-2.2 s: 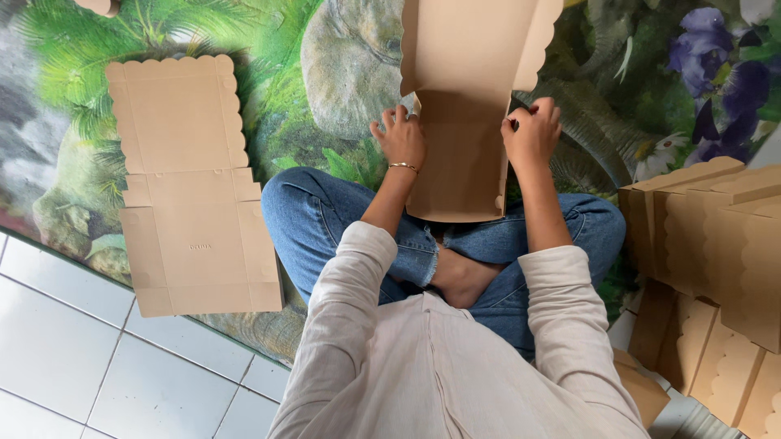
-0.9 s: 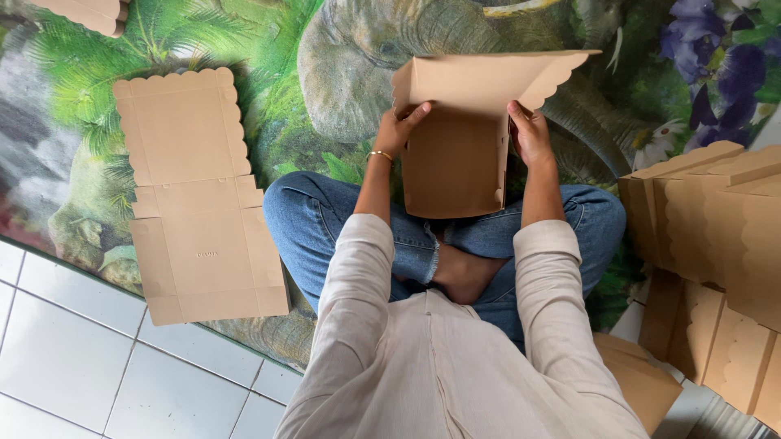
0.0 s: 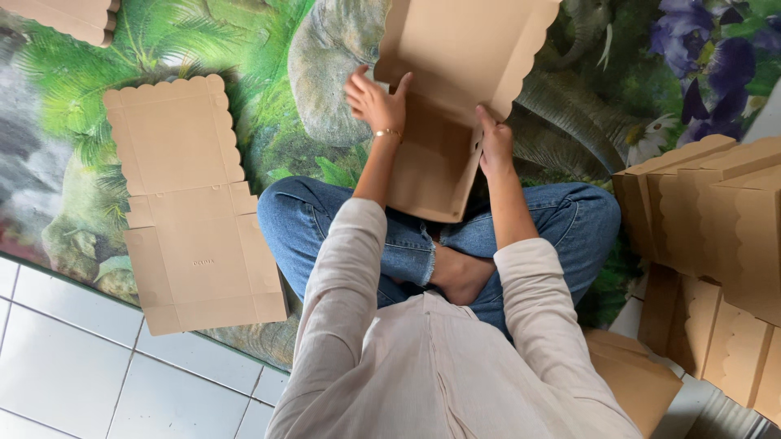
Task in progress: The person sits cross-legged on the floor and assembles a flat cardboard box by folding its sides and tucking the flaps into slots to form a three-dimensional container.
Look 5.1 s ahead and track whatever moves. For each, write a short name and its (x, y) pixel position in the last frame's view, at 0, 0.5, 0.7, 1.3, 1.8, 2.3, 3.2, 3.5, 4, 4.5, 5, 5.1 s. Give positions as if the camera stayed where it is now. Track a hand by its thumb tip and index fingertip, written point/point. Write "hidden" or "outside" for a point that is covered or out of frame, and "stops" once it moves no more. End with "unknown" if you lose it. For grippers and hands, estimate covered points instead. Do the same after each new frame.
brown cardboard box with scalloped lid: (444, 107) (445, 116) (443, 119) (437, 122) stops
left hand: (411, 77)/(368, 71) (484, 149)/(473, 142) (480, 154)/(472, 146) (467, 158)/(467, 152) (465, 160)/(466, 149) (471, 159)/(469, 155) (467, 155)/(471, 150) (468, 154)/(472, 149) (470, 145)/(474, 142) (468, 149)/(466, 149) stops
right hand: (479, 107)/(479, 105) (477, 118)/(476, 128) (473, 125)/(472, 139) (476, 159)/(473, 165) (472, 150)/(472, 156) stops

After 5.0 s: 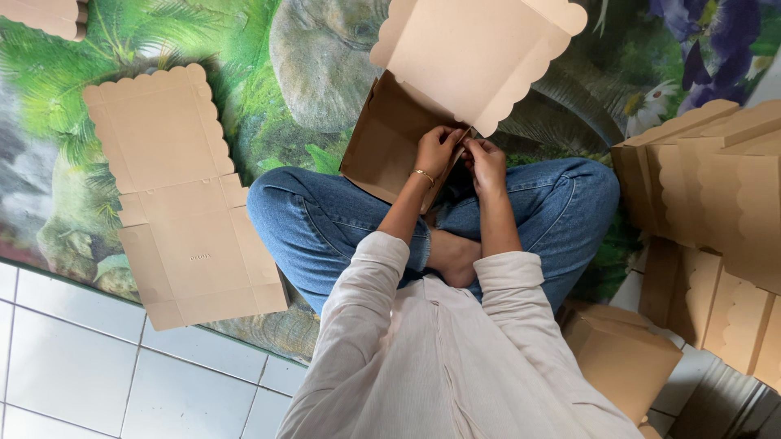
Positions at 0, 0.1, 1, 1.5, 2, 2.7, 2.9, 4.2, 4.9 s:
brown cardboard box with scalloped lid: (430, 104) (428, 103) (429, 106) (428, 104) (428, 105) (441, 84) stops
left hand: (461, 131)/(460, 132) (462, 130)/(461, 131) (456, 124)/(458, 127) (458, 125)/(460, 126) (455, 132)/(459, 134) (371, 91)/(362, 82) (377, 94)/(380, 91) (384, 94)/(387, 90) (391, 89)/(390, 94)
right hand: (466, 141)/(466, 145) (465, 137)/(464, 141) (457, 132)/(465, 140) (461, 136)/(464, 138) (452, 129)/(458, 142) (476, 115)/(499, 105) (430, 118)/(443, 109) (382, 93)/(385, 92) (389, 98)/(392, 94)

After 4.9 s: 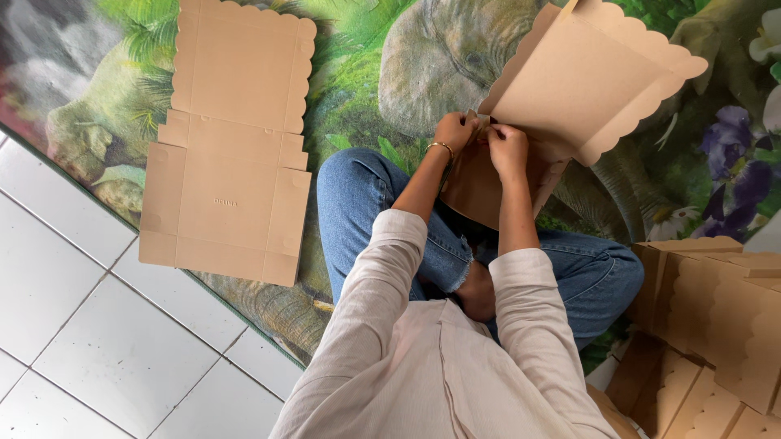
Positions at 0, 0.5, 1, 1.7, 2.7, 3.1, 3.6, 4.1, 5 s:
brown cardboard box with scalloped lid: (533, 132) (534, 137) (534, 137) (529, 137) (519, 139) stops
left hand: (477, 121)/(471, 124) (478, 128)/(469, 140) (477, 131)/(466, 141) (478, 134)/(471, 140) (466, 136)/(458, 137) stops
right hand: (488, 129)/(488, 127) (490, 131)/(488, 129) (487, 134)/(482, 132) (483, 135)/(484, 134) (470, 137)/(471, 138) stops

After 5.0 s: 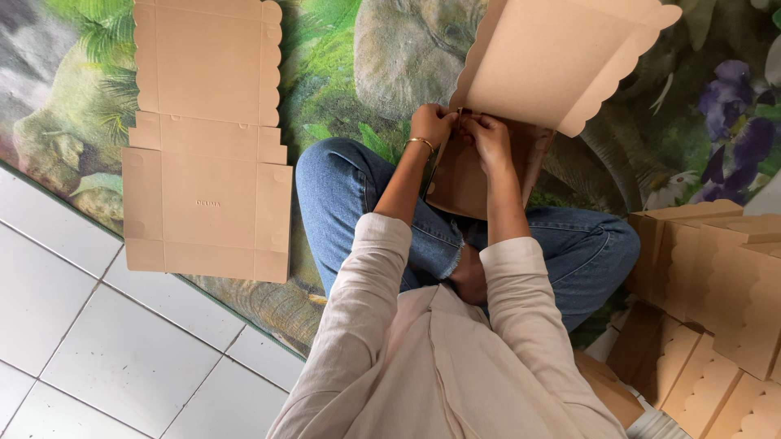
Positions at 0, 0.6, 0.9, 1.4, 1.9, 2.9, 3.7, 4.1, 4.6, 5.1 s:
brown cardboard box with scalloped lid: (510, 116) (509, 115) (503, 113) (503, 116) (508, 115) (521, 165) (510, 163) (506, 158) (505, 157) (500, 158)
left hand: (456, 116)/(451, 117) (456, 113)/(450, 115) (458, 113)/(444, 107) (448, 120)/(444, 126) (444, 108)/(440, 113) (514, 177)/(460, 161) (540, 183)/(527, 191) (546, 181)/(542, 187) (549, 180)/(539, 183) (542, 181)/(532, 184)
right hand: (461, 118)/(459, 119) (457, 118)/(456, 117) (457, 119)/(455, 120) (451, 127)/(450, 128) (632, 39)/(740, 41) (591, 181)/(571, 192) (575, 186)/(577, 183) (578, 178)/(575, 176) (570, 176)/(570, 174) (569, 175)/(566, 175)

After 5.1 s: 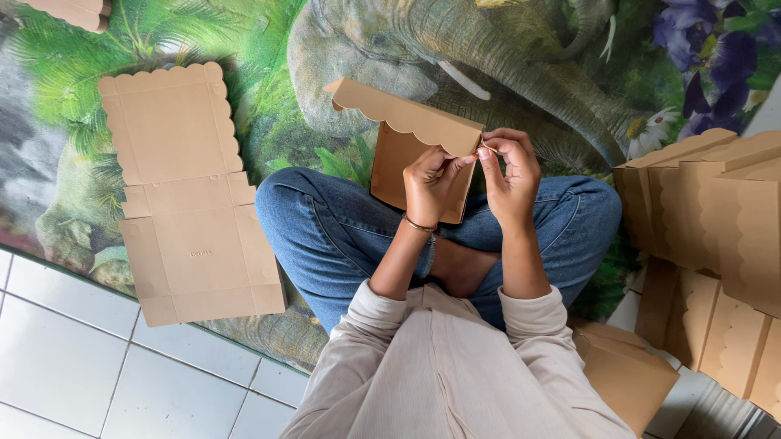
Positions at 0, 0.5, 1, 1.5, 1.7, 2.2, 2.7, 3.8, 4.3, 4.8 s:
brown cardboard box with scalloped lid: (419, 146) (420, 147) (420, 145) (420, 147) (419, 147) (419, 146) (418, 149) (458, 120) (447, 117) (447, 119)
left hand: (469, 158)/(461, 163) (471, 161)/(465, 164) (462, 156)/(470, 157) (466, 155)/(460, 157) (461, 158)/(453, 158) (467, 152)/(455, 161) (468, 150)/(471, 150) (391, 114)/(353, 81) (398, 88)/(399, 79) (399, 109)/(401, 106)
right hand: (486, 146)/(485, 146) (480, 150)/(483, 148) (478, 147)/(481, 148) (489, 142)/(487, 144) (488, 144)/(487, 144) (485, 143)/(489, 146) (488, 150)/(494, 151) (561, 99)/(560, 108) (421, 137)/(439, 120) (415, 114)/(424, 115)

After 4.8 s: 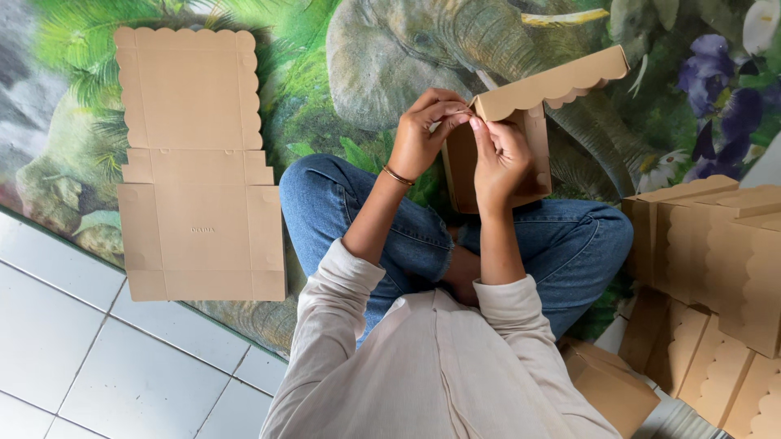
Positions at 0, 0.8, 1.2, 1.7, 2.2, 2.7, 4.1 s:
brown cardboard box with scalloped lid: (512, 132) (516, 143) (515, 142) (515, 144) (515, 145) (518, 152) (510, 140)
left hand: (468, 115)/(469, 112) (474, 128)/(474, 123) (474, 130)/(473, 125) (472, 129)/(474, 124) (472, 133)/(475, 128) (476, 136)/(476, 131) (479, 138)/(478, 133)
right hand: (477, 122)/(486, 124) (478, 139)/(488, 140) (480, 139)/(490, 141) (484, 141)/(491, 142) (482, 141)/(490, 142) (492, 151)/(494, 147) (497, 142)/(501, 144)

